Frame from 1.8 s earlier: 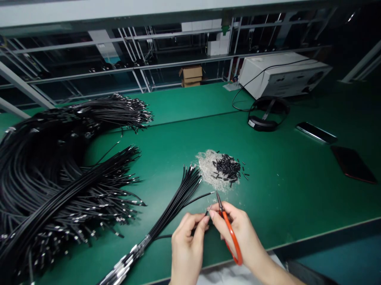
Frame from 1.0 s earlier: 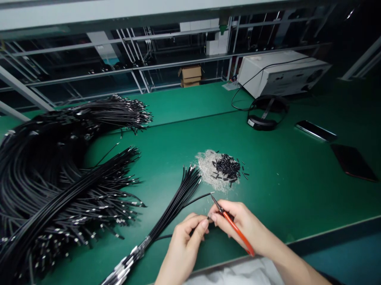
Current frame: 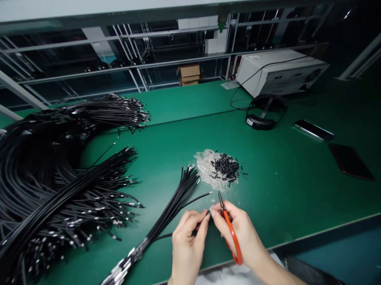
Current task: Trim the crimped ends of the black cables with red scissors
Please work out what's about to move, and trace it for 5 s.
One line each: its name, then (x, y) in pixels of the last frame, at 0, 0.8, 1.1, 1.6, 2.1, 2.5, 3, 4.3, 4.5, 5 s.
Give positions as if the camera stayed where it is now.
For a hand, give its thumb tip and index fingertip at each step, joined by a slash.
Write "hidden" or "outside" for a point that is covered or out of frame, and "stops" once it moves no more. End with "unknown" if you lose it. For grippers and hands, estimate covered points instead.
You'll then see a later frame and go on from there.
red scissors: (230, 230) (220, 227) (221, 227) (224, 226) (235, 234) (228, 213) (219, 216) (229, 215) (236, 210) (214, 214)
single black cable: (183, 206) (183, 206) (183, 206) (183, 206) (184, 206) (179, 209) (179, 218) (179, 220) stops
left hand: (208, 221)/(210, 216) (206, 210)/(207, 212) (206, 211)/(207, 212) (207, 212)/(209, 210) (206, 208)/(208, 206) (200, 202)/(200, 201) (205, 204)/(206, 203) (208, 200)/(208, 204) (207, 201)/(209, 207) (207, 204)/(208, 209)
right hand: (213, 211)/(213, 214) (216, 213)/(219, 214) (222, 209)/(218, 212) (224, 210)/(220, 215) (221, 216)/(224, 222) (213, 194)/(212, 199) (213, 201)/(213, 206) (222, 196)/(222, 201) (220, 192)/(218, 196) (211, 198)/(211, 205)

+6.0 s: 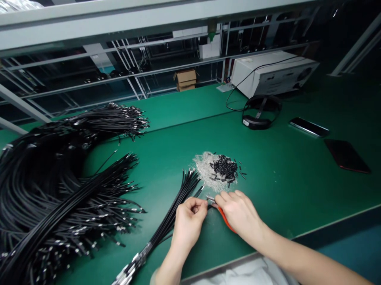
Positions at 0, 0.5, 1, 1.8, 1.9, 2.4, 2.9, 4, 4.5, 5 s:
red scissors: (223, 215) (230, 211) (227, 215) (225, 215) (223, 213) (223, 214) (239, 225) (218, 217) stops
single black cable: hidden hidden hidden hidden hidden hidden (181, 210) (179, 225) stops
left hand: (208, 201)/(207, 208) (208, 206)/(209, 207) (203, 206)/(207, 205) (205, 201)/(207, 208) (206, 201)/(207, 208) (207, 204)/(208, 207) (199, 197)/(198, 193) (206, 201)/(205, 206) stops
right hand: (217, 202)/(220, 206) (213, 198)/(213, 200) (210, 201)/(209, 204) (216, 204)/(221, 203) (216, 204)/(220, 204) (221, 200)/(220, 205) (222, 211)/(229, 218) (209, 214)/(217, 206) (213, 211)/(218, 206) (215, 207)/(219, 206)

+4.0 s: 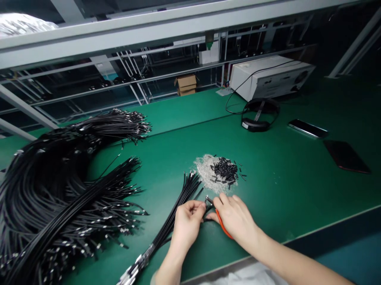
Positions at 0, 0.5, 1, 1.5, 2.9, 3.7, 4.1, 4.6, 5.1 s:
red scissors: (220, 219) (221, 219) (222, 219) (230, 213) (219, 220) (219, 219) (225, 216) (237, 222) (225, 203)
left hand: (207, 202)/(207, 208) (208, 203)/(207, 209) (209, 203)/(208, 208) (209, 206)/(209, 210) (207, 209)/(207, 214) (207, 205)/(206, 211) (206, 204)/(207, 210) (199, 199)/(200, 198) (202, 204)/(202, 202)
right hand: (211, 215)/(218, 208) (215, 213)/(219, 208) (216, 208)/(221, 208) (213, 199)/(215, 206) (210, 201)/(211, 208) (215, 208)/(218, 209) (215, 201)/(218, 205) (219, 209)/(223, 218) (210, 187)/(212, 196)

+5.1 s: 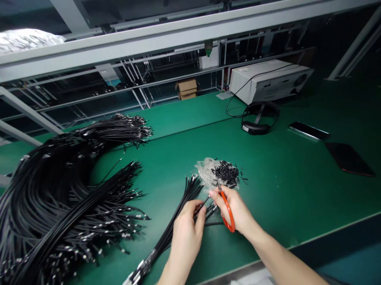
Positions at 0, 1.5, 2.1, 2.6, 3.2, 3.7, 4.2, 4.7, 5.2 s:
red scissors: (226, 207) (223, 218) (228, 211) (223, 217) (225, 219) (225, 217) (232, 214) (227, 218) (226, 216)
single black cable: (188, 222) (185, 227) stops
left hand: (203, 208)/(204, 206) (210, 202)/(211, 208) (211, 207)/(210, 209) (208, 210)/(210, 213) (210, 206)/(209, 211) (210, 206)/(210, 212) (208, 210)/(209, 207) stops
right hand: (211, 190)/(214, 200) (217, 205)/(220, 208) (212, 196)/(213, 201) (217, 203)/(217, 208) (217, 211)/(222, 209) (219, 207)/(223, 210) (213, 201)/(211, 200) (211, 201)/(209, 204) (215, 200)/(214, 203)

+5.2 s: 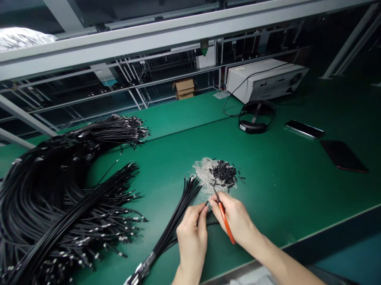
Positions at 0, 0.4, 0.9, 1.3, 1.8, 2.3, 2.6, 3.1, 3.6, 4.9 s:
red scissors: (224, 216) (227, 219) (223, 216) (231, 212) (237, 225) (219, 209) (214, 218) (217, 218) (218, 219) (221, 225)
bundle of black cables: (167, 235) (167, 235) (167, 235) (167, 235) (167, 234) (172, 226) (172, 226) (172, 227) (169, 224) (172, 237)
single black cable: hidden hidden hidden hidden hidden hidden hidden (189, 221) (189, 226) (191, 234)
left hand: (206, 212)/(208, 207) (207, 206)/(208, 212) (209, 205)/(209, 214) (209, 208)/(210, 212) (186, 203)/(176, 198) (183, 218)/(179, 219) (180, 220)/(179, 222) (179, 220)/(179, 224) (175, 214)/(173, 215) (209, 218)/(211, 215)
right hand: (213, 201)/(212, 204) (215, 213)/(220, 206) (219, 204)/(219, 208) (215, 201)/(217, 204) (222, 217)/(230, 222) (204, 195)/(203, 194) (197, 202)/(199, 209) (201, 201)/(202, 204) (200, 206)/(204, 199) (214, 207)/(214, 213)

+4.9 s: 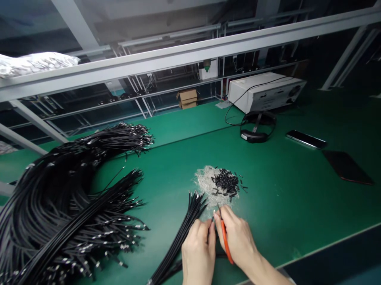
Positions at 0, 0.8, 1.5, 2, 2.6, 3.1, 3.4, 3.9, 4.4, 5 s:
red scissors: (224, 235) (227, 235) (238, 237) (233, 232) (230, 233) (227, 237) (227, 236) (235, 231) (236, 233) (233, 237)
left hand: (212, 227)/(214, 224) (213, 220)/(215, 233) (213, 220)/(216, 230) (216, 224)/(216, 228) (215, 224)/(215, 232) (214, 220)/(212, 230) (214, 220)/(211, 230) (215, 223)/(212, 222) (212, 225)/(213, 227) (214, 221)/(215, 230)
right hand: (217, 216)/(217, 222) (224, 225)/(225, 228) (227, 218)/(231, 224) (215, 213)/(214, 217) (220, 220)/(223, 223) (218, 229)/(224, 225) (220, 222)/(223, 225) (215, 214)/(215, 220) (215, 219)/(215, 223) (224, 224)/(227, 224)

